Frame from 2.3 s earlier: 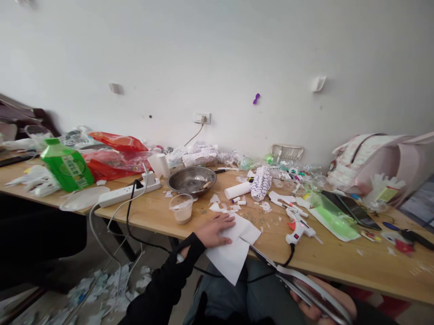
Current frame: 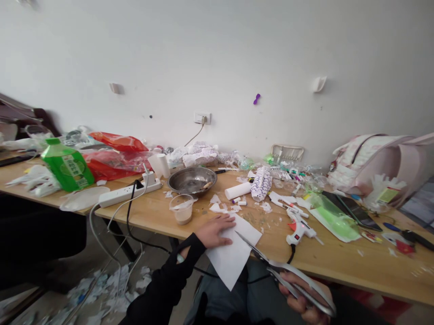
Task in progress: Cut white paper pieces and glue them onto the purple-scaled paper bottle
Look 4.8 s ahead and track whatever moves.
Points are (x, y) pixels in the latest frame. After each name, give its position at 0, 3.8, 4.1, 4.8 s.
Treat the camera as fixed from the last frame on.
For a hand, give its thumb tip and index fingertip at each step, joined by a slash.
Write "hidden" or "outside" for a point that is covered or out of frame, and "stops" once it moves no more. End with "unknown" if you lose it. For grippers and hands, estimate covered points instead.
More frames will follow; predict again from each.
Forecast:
large metal scissors: (279, 271) hidden (264, 275) hidden
left hand: (233, 245)/(238, 225) (233, 254)/(240, 224) (233, 255)/(240, 224) (225, 243)/(236, 222)

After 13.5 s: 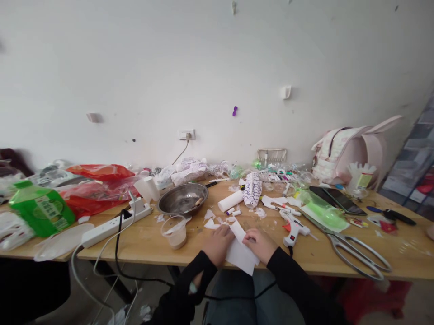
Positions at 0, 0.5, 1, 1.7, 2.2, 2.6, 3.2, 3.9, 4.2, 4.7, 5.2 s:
white paper sheet: (241, 256) (244, 231) (243, 227) (252, 231) (252, 231) (252, 231) hidden hidden hidden hidden hidden
white paper strip: (239, 232) (248, 216) (249, 212) (233, 217) (238, 236) (242, 240) (243, 241) stops
left hand: (226, 244)/(237, 236) (238, 228)/(238, 215) (236, 227)/(233, 205) (239, 217)/(240, 214) (239, 221)/(237, 218) (244, 223)/(242, 221) (243, 222)/(243, 225) (244, 227)/(245, 221) (243, 232)/(246, 220) (242, 224)/(243, 224) (243, 226)/(245, 222)
right hand: (244, 241)/(242, 246) (258, 215)/(253, 215) (260, 219)/(255, 218) (244, 226)/(241, 229) (255, 216)/(253, 216) (254, 219)/(251, 219) (252, 221)/(251, 221) (247, 222)/(243, 221) (245, 223)/(245, 225) (244, 224)/(244, 227) (246, 222)/(248, 217)

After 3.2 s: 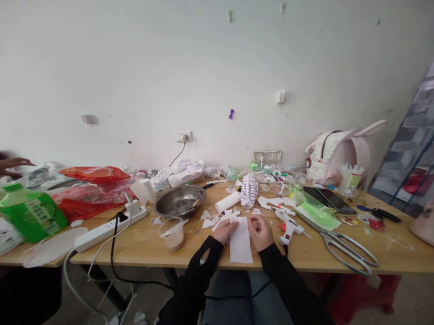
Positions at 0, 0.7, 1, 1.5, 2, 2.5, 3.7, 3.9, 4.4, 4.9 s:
left hand: (240, 222)/(240, 225) (241, 226)/(242, 221) (241, 232)/(243, 220) (239, 224)/(240, 224) (240, 225)/(242, 222) (240, 225)/(240, 221) (239, 222)/(236, 220) (238, 221)/(230, 221) (237, 218)/(235, 221) (239, 223)/(236, 222)
right hand: (248, 221)/(248, 221) (244, 222)/(240, 221) (242, 223)/(242, 225) (241, 224)/(241, 227) (243, 222)/(245, 218) (244, 224)/(244, 225) stops

